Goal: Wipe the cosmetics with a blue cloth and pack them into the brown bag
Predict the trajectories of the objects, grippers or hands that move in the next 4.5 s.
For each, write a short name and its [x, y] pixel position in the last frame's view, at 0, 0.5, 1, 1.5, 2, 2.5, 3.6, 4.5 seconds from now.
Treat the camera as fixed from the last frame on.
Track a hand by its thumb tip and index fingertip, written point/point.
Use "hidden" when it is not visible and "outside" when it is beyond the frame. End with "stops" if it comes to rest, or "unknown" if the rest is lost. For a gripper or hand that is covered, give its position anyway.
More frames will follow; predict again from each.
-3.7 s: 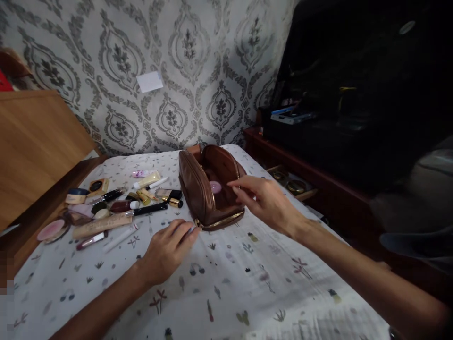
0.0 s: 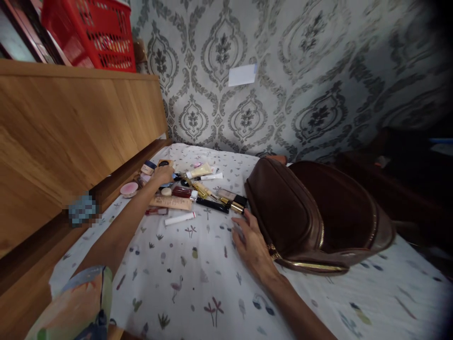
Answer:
blue cloth: hidden [173, 174] [197, 209] [202, 221] [200, 224] [182, 215] [215, 228] [202, 260]
black bottle with silver cap: [174, 175] [179, 173] [203, 207] [213, 215] [211, 221] [219, 219] [226, 231] [222, 236]
left hand: [174, 179]/[172, 174] [175, 178]/[174, 171] [198, 211]/[201, 201] [214, 218]/[213, 209] [213, 214]/[211, 214] [191, 194]/[190, 195] [216, 246]/[216, 239] [193, 255]/[206, 261]
right hand: [234, 230]/[229, 221] [235, 231]/[228, 221] [232, 232]/[228, 215] [231, 233]/[225, 219] [225, 235]/[222, 219] [197, 232]/[191, 226] [237, 220]/[238, 213] [240, 222]/[238, 219]

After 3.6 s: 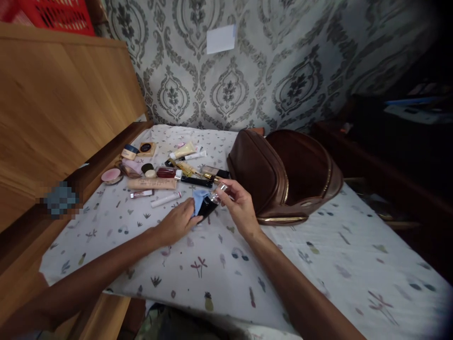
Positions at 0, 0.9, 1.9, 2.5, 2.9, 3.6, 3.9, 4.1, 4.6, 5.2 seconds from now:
blue cloth: [199, 200] [188, 228] [187, 213] [182, 208] [201, 201] [190, 198] [199, 201] [195, 199] [203, 203] [184, 198]
black bottle with silver cap: [210, 202] [207, 207] [204, 200] [200, 198] [211, 198] [203, 196] [209, 199] [206, 197] [211, 196] [201, 196]
left hand: [200, 216]/[201, 210] [178, 225]/[191, 229] [188, 214]/[190, 215] [179, 210]/[183, 211] [202, 207]/[204, 208] [188, 202]/[191, 202] [204, 206]/[205, 196] [199, 206]/[199, 197] [195, 203]/[205, 200] [179, 202]/[191, 199]
right hand: [217, 189]/[218, 184] [218, 190]/[218, 188] [215, 193]/[212, 187] [215, 193]/[214, 184] [209, 197]/[216, 198] [211, 193]/[217, 195] [212, 192]/[220, 200] [212, 191]/[219, 195] [210, 195]/[213, 192] [210, 195]/[214, 193]

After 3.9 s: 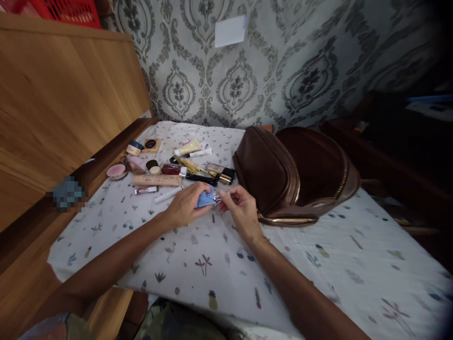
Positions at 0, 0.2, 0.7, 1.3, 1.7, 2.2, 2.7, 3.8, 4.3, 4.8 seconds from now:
blue cloth: [205, 198] [201, 196] [209, 201] [190, 195] [197, 201] [185, 196] [188, 202] [188, 204] [189, 203] [183, 209]
black bottle with silver cap: [215, 196] [212, 195] [218, 194] [208, 194] [211, 197] [208, 198] [208, 199] [208, 199] [208, 199] [207, 203]
left hand: [210, 204]/[211, 194] [204, 203]/[205, 194] [201, 200]/[212, 198] [184, 199]/[197, 197] [190, 205]/[201, 209] [191, 201]/[193, 192] [201, 211]/[199, 197] [199, 209]/[197, 199] [199, 210]/[197, 199] [198, 203]/[199, 194]
right hand: [219, 190]/[227, 198] [219, 189]/[226, 193] [217, 193]/[220, 190] [217, 192]/[220, 191] [220, 189]/[226, 201] [223, 188]/[224, 197] [223, 188]/[223, 199] [220, 191]/[220, 195] [220, 192]/[222, 197] [220, 194]/[224, 198]

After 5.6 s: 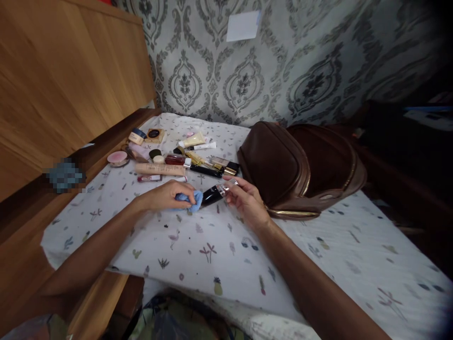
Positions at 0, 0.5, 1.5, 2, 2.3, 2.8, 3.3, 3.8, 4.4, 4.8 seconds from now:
blue cloth: [192, 199] [214, 194] [191, 188] [191, 187] [192, 188] [190, 191] [188, 193] [188, 192] [217, 189] [204, 192]
black bottle with silver cap: [214, 195] [226, 193] [220, 187] [221, 181] [223, 182] [221, 182] [218, 180] [219, 181] [230, 182] [223, 186]
left hand: [192, 206]/[193, 207] [212, 203]/[215, 204] [200, 194]/[198, 184] [203, 183]/[200, 181] [201, 181]/[197, 183] [203, 186]/[202, 178] [200, 178]/[197, 184] [200, 183]/[197, 180] [215, 193]/[221, 176] [215, 194]/[215, 181]
right hand: [226, 182]/[223, 179] [223, 183]/[229, 189] [237, 174]/[242, 189] [228, 180]/[227, 181] [231, 179]/[231, 184] [224, 184]/[225, 178] [235, 178]/[227, 169] [235, 179]/[227, 174] [233, 181]/[227, 180] [236, 182]/[226, 186]

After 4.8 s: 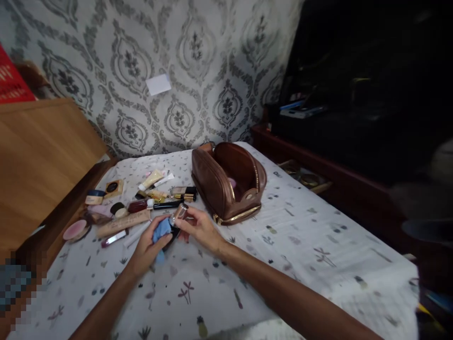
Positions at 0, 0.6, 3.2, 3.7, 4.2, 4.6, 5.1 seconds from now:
blue cloth: [162, 233] [186, 206] hidden hidden hidden [216, 179] [216, 179]
black bottle with silver cap: [174, 222] [224, 204] [226, 156] [227, 160] [229, 161] [226, 154] [226, 153]
left hand: [172, 231]/[171, 218] [193, 187]/[192, 190] [218, 172]/[222, 175] stops
right hand: [174, 221]/[177, 221] [223, 202]/[224, 195] [220, 158]/[219, 155] [218, 156]/[218, 153] [217, 156]/[218, 158] [219, 155]/[219, 155] [222, 154]/[219, 151]

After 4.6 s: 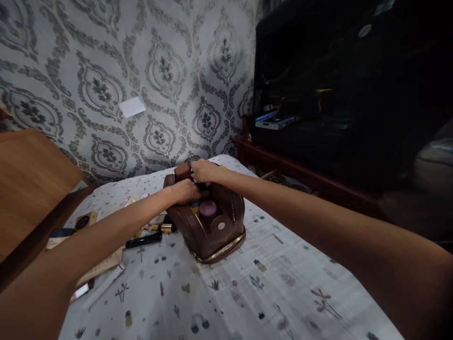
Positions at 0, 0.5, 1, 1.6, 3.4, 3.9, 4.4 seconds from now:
blue cloth: [195, 203] [196, 203] [196, 203] [194, 189] [156, 220] [161, 229] [157, 212]
left hand: [195, 195]/[205, 196] [194, 195]/[203, 196] [196, 194]/[201, 196] [188, 189]/[197, 192] [157, 215]/[168, 208] [161, 224]/[172, 219] [163, 206]/[170, 200]

